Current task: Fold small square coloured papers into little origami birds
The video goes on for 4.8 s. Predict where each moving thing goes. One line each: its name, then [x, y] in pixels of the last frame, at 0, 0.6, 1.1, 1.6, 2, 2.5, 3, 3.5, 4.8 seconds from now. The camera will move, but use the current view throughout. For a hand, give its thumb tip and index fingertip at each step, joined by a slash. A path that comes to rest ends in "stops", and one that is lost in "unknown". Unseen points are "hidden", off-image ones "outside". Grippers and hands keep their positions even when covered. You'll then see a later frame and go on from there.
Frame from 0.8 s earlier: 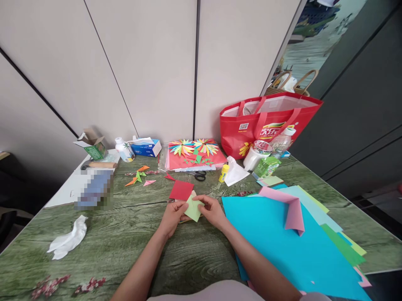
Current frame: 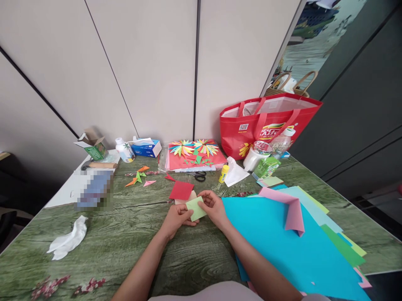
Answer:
light green folded origami paper: [196, 208] [187, 201] [186, 199] [189, 198] [189, 197] [189, 198] [191, 199] stops
left hand: [195, 211]/[197, 212] [188, 202]/[191, 200] [187, 201]/[189, 199] [188, 202]/[191, 202] [188, 201]/[190, 202] [193, 209]/[197, 202] [193, 208]/[197, 201] [193, 209]/[197, 199] [190, 206]/[187, 206]
right hand: [198, 203]/[201, 197] [200, 206]/[194, 204] [191, 215]/[187, 210] [196, 208]/[190, 206] [191, 216]/[183, 206] [194, 210]/[189, 208] [194, 210]/[187, 206] [194, 211]/[187, 208] [195, 207]/[193, 205]

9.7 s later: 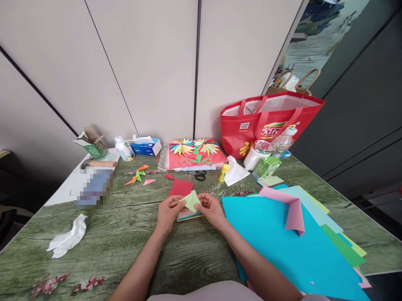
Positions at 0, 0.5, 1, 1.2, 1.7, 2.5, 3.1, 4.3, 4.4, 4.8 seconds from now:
light green folded origami paper: [191, 201] [191, 203] [191, 208] [190, 209] [190, 207] [188, 206] [190, 208] [191, 212] stops
left hand: [187, 202]/[183, 199] [188, 203]/[188, 205] [192, 206]/[193, 207] [192, 205]/[193, 206] [192, 204]/[192, 205] [191, 205]/[192, 206] [195, 212]/[196, 212] [198, 213]/[195, 216] stops
right hand: [194, 206]/[197, 200] [195, 205]/[195, 202] [195, 204]/[196, 202] [195, 205]/[196, 205] [194, 206]/[195, 205] [190, 213]/[188, 201] [193, 208]/[191, 204] [197, 202]/[193, 202] stops

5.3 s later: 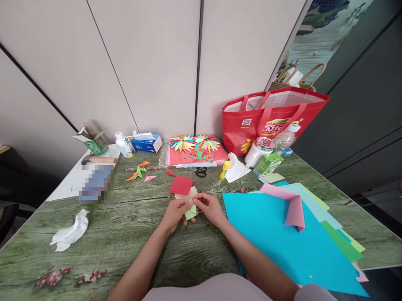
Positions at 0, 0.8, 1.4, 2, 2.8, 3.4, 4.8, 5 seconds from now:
left hand: [194, 203]/[195, 210] [193, 200]/[194, 204] [191, 200]/[191, 203] [190, 199]/[189, 202] [190, 202]/[186, 200] [189, 202]/[186, 199] [190, 201]/[187, 205] [189, 201]/[187, 205]
right hand: [193, 201]/[193, 202] [193, 202]/[195, 195] [192, 204]/[191, 200] [192, 206]/[190, 204] [192, 210]/[190, 208] [192, 211]/[190, 209] stops

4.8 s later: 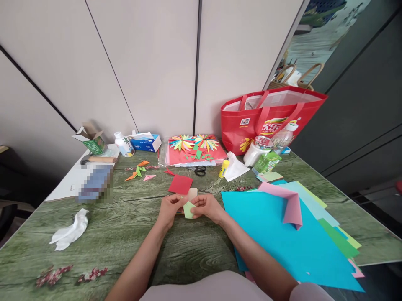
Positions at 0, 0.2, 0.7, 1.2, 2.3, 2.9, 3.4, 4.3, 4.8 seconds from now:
left hand: [189, 199]/[187, 204] [189, 199]/[186, 204] [191, 201]/[187, 206] [189, 200]/[188, 202] [190, 201]/[187, 204] [197, 207]/[192, 208] [197, 211]/[194, 202] [198, 215]/[197, 199] [198, 211]/[196, 197]
right hand: [190, 212]/[189, 206] [189, 212]/[189, 206] [192, 209]/[190, 205] [190, 211]/[191, 206] [191, 203]/[190, 202] [191, 203]/[191, 202] [194, 213]/[194, 204] [200, 204]/[198, 201] [201, 198]/[200, 194]

